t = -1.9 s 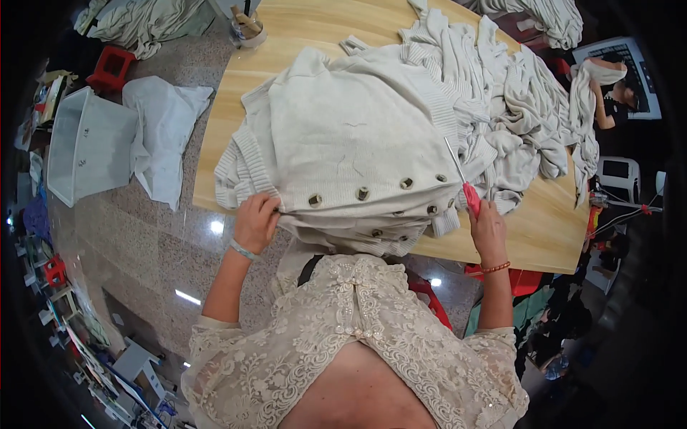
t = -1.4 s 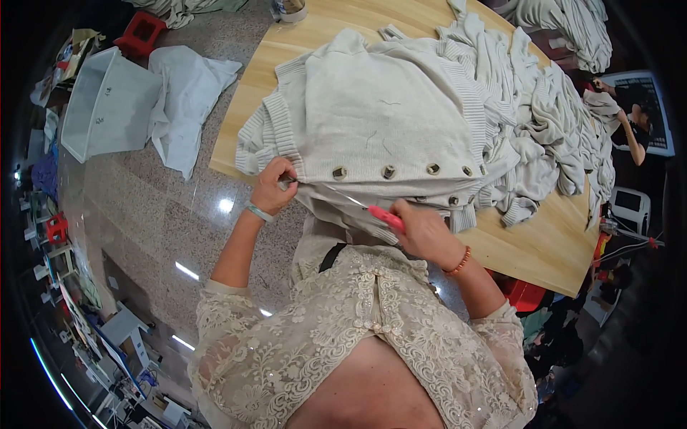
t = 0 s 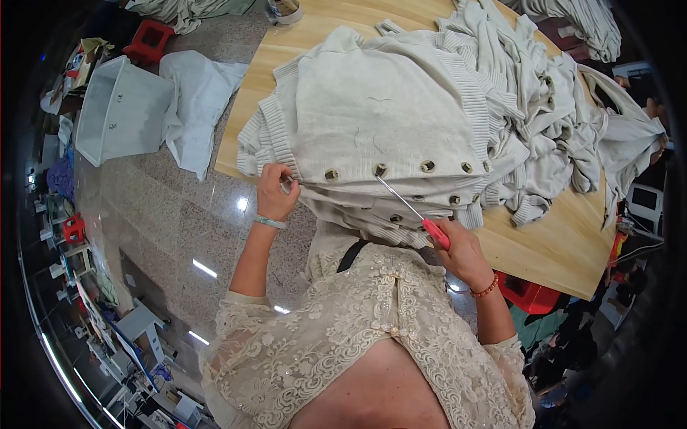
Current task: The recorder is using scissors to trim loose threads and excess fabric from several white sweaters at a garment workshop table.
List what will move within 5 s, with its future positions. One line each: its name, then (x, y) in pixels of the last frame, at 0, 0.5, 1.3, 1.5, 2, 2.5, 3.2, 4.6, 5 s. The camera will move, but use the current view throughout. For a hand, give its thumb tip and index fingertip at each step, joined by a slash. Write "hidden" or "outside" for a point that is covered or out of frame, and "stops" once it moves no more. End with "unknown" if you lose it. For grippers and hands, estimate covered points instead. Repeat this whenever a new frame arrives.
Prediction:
red-handled scissors: (423, 220) (419, 219) (439, 221) (418, 222) (453, 229) (478, 229) (486, 231) (551, 118) (564, 162)
white cardigan with dark buttons: (376, 113) (373, 113) (387, 116) (390, 116) (403, 122) (417, 128) (417, 122) (427, 139) (427, 139)
white knit cardigan: hidden hidden hidden hidden hidden hidden (517, 73) (533, 73) (561, 109)
left hand: (292, 181)/(288, 171) (288, 185)/(285, 176) (376, 184)/(375, 174) (375, 184)/(375, 176) (411, 179)/(415, 171) (445, 177)/(453, 164) (463, 175)/(468, 166) (488, 165)/(504, 135) (524, 161)/(545, 143)
right hand: (438, 241)/(434, 224) (435, 241)/(431, 222) (452, 245)/(455, 234) (439, 250)/(441, 235) (461, 253)/(466, 245) (477, 254)/(483, 245) (484, 253)/(489, 248) (539, 135)/(533, 143) (549, 196)/(547, 194)

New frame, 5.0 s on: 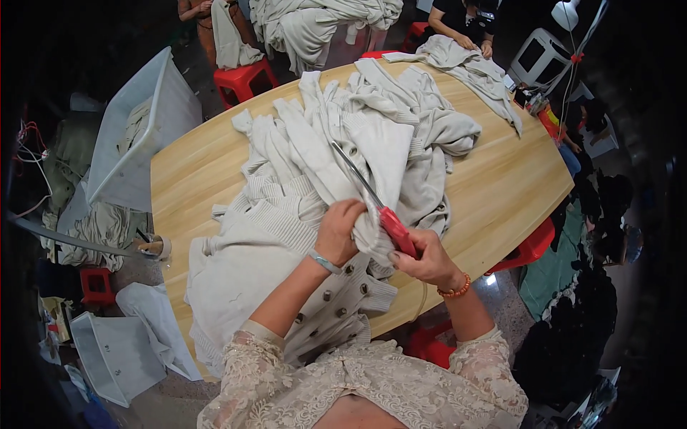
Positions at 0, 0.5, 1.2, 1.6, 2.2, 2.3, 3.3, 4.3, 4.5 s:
red-handled scissors: (382, 210) (453, 196) (324, 211) (229, 220) (373, 197) (424, 235) (389, 256) (358, 284) (348, 296)
white knit cardigan: (349, 161) (327, 157) (273, 239) (264, 242) (262, 281) (265, 310) (264, 279) stops
left hand: (366, 232)/(364, 203) (277, 172)/(288, 144) (231, 280)/(212, 263) (212, 284)/(214, 275) (182, 373)/(185, 369) (186, 406)/(191, 401) (349, 282)/(338, 256) (343, 288)/(329, 261) (318, 304)/(295, 274)
right hand: (391, 255)/(391, 252) (434, 237)/(434, 215) (340, 243)/(336, 232) (265, 245)/(253, 230) (386, 248)/(378, 238) (423, 295)/(412, 279) (406, 275)/(407, 261) (382, 301)/(381, 288) (374, 313)/(371, 298)

